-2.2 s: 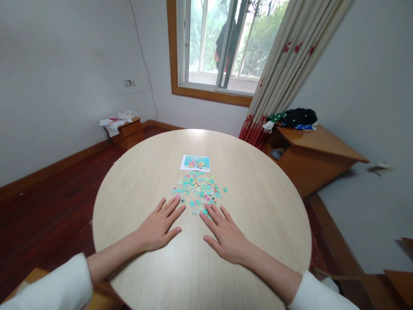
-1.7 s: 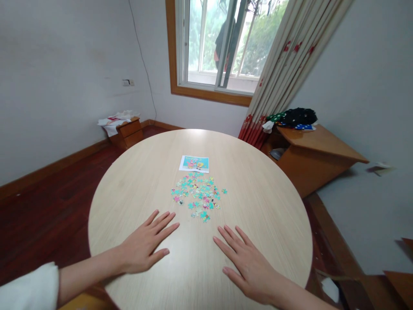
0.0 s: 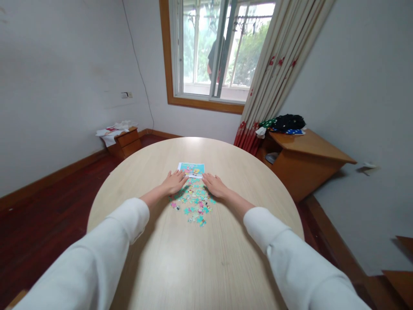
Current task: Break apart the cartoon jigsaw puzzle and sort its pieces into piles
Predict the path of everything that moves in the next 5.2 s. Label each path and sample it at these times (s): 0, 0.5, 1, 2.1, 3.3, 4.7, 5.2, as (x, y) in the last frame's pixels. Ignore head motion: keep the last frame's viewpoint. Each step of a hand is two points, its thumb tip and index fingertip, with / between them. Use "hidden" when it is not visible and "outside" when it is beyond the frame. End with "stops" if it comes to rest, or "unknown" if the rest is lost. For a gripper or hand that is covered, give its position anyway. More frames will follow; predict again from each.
left hand: (188, 179)/(187, 175) (192, 172)/(191, 169) (198, 192)/(196, 180) (162, 218)/(163, 194) (188, 205)/(190, 193) (156, 179)/(156, 176) (169, 185)/(168, 172)
right hand: (202, 179)/(201, 175) (200, 171)/(199, 167) (199, 189)/(200, 179) (220, 216)/(220, 195) (206, 203)/(202, 194) (243, 177)/(238, 175) (246, 177)/(241, 178)

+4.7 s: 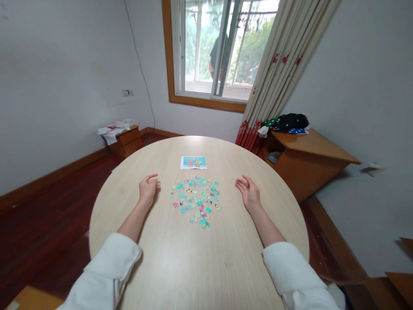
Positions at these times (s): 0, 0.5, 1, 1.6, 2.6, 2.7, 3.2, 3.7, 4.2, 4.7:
left hand: (158, 178)/(157, 175) (171, 184)/(170, 170) (181, 186)/(181, 182) (166, 181)/(163, 182) (163, 196)/(159, 193) (166, 201)/(158, 194) (156, 168)/(168, 168) (183, 192)/(185, 195) (183, 197)/(190, 194) (185, 197)/(191, 194)
right hand: (246, 177)/(241, 175) (248, 177)/(243, 178) (247, 177)/(242, 178) (243, 179)/(253, 188) (240, 208)/(251, 199) (241, 207)/(251, 198) (216, 177)/(212, 175) (225, 178)/(221, 175) (199, 192)/(195, 188) (202, 191)/(198, 191)

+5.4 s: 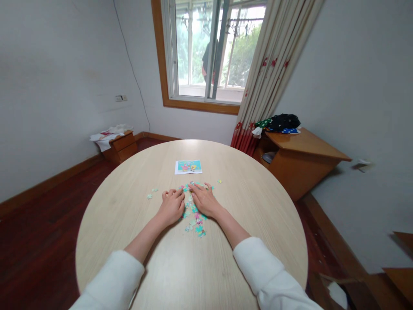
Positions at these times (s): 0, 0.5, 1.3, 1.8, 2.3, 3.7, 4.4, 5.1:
left hand: (183, 200)/(186, 200) (178, 195)/(183, 195) (172, 189)/(175, 188) (173, 186)/(174, 186) unknown
right hand: (193, 194)/(187, 186) (195, 187)/(189, 186) (196, 185)/(191, 187) (198, 176)/(196, 180) (225, 179)/(219, 181) (221, 193)/(215, 195) (192, 199)/(193, 199) (192, 199)/(191, 198)

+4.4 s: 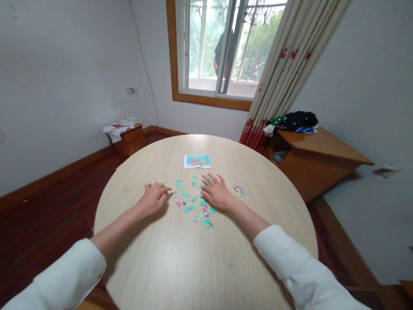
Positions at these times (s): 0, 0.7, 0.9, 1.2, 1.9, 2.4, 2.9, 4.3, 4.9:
pile of colorful jigsaw puzzle pieces: (195, 201) (196, 203) (196, 203) (196, 203) (196, 204) (199, 205) (202, 203) (207, 200) (207, 200)
pink jigsaw piece: (179, 204) (179, 204) (178, 205) (177, 204) (178, 203) (176, 194) hidden (205, 265) hidden
left hand: (164, 194)/(172, 192) (168, 205)/(181, 191) (165, 211)/(181, 202) (164, 213)/(179, 206) (164, 214)/(179, 206) (169, 202)/(176, 195) (172, 188)/(175, 183) (197, 298)/(208, 264) (256, 224)/(247, 207)
right hand: (201, 192)/(201, 192) (201, 192)/(200, 192) (201, 192)/(200, 192) (201, 193)/(200, 192) (190, 198)/(200, 190) (190, 200)/(198, 181) (188, 185)/(197, 172) (239, 179)/(245, 180) (245, 187)/(244, 186)

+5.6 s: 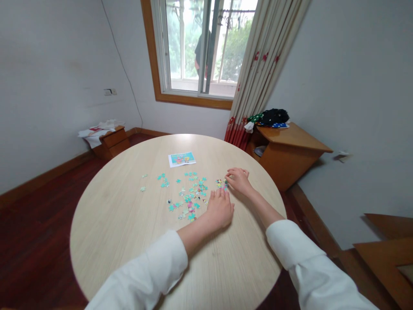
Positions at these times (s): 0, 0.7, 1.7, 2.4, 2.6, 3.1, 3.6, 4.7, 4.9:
left hand: (233, 204)/(228, 194) (156, 215)/(163, 209) (164, 214)/(171, 204) (187, 202)/(179, 194) (167, 205)/(165, 200) (195, 301)/(197, 263) (241, 227)/(228, 213) (179, 187)/(177, 194) (178, 195)/(181, 195)
right hand: (227, 177)/(225, 179) (211, 210)/(201, 194) (190, 225)/(191, 211) (192, 222)/(193, 210) (201, 215)/(201, 207) (221, 235)/(214, 230) (233, 206)/(228, 203) (234, 190)/(230, 193) (214, 201)/(209, 198)

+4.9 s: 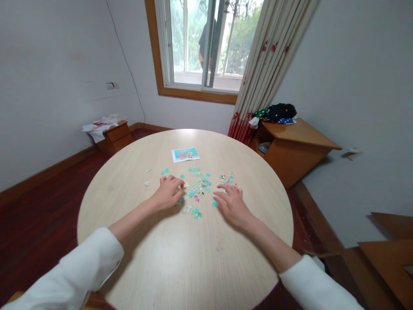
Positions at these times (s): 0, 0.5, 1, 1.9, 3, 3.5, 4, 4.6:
pink jigsaw piece: (197, 199) (197, 198) (196, 198) (198, 204) (237, 198) hidden hidden hidden
left hand: (182, 190)/(185, 190) (188, 200)/(198, 192) (182, 195)/(185, 194) (186, 227)/(183, 212) (250, 226)/(237, 210) (236, 210)/(229, 211) (172, 208)/(169, 216) (201, 204)/(205, 194)
right hand: (218, 197)/(213, 194) (200, 206)/(197, 203) (199, 199)/(197, 205) (200, 214)/(197, 208) (242, 203)/(234, 201) (247, 198)/(240, 197) (206, 228)/(199, 218) (201, 229)/(196, 220)

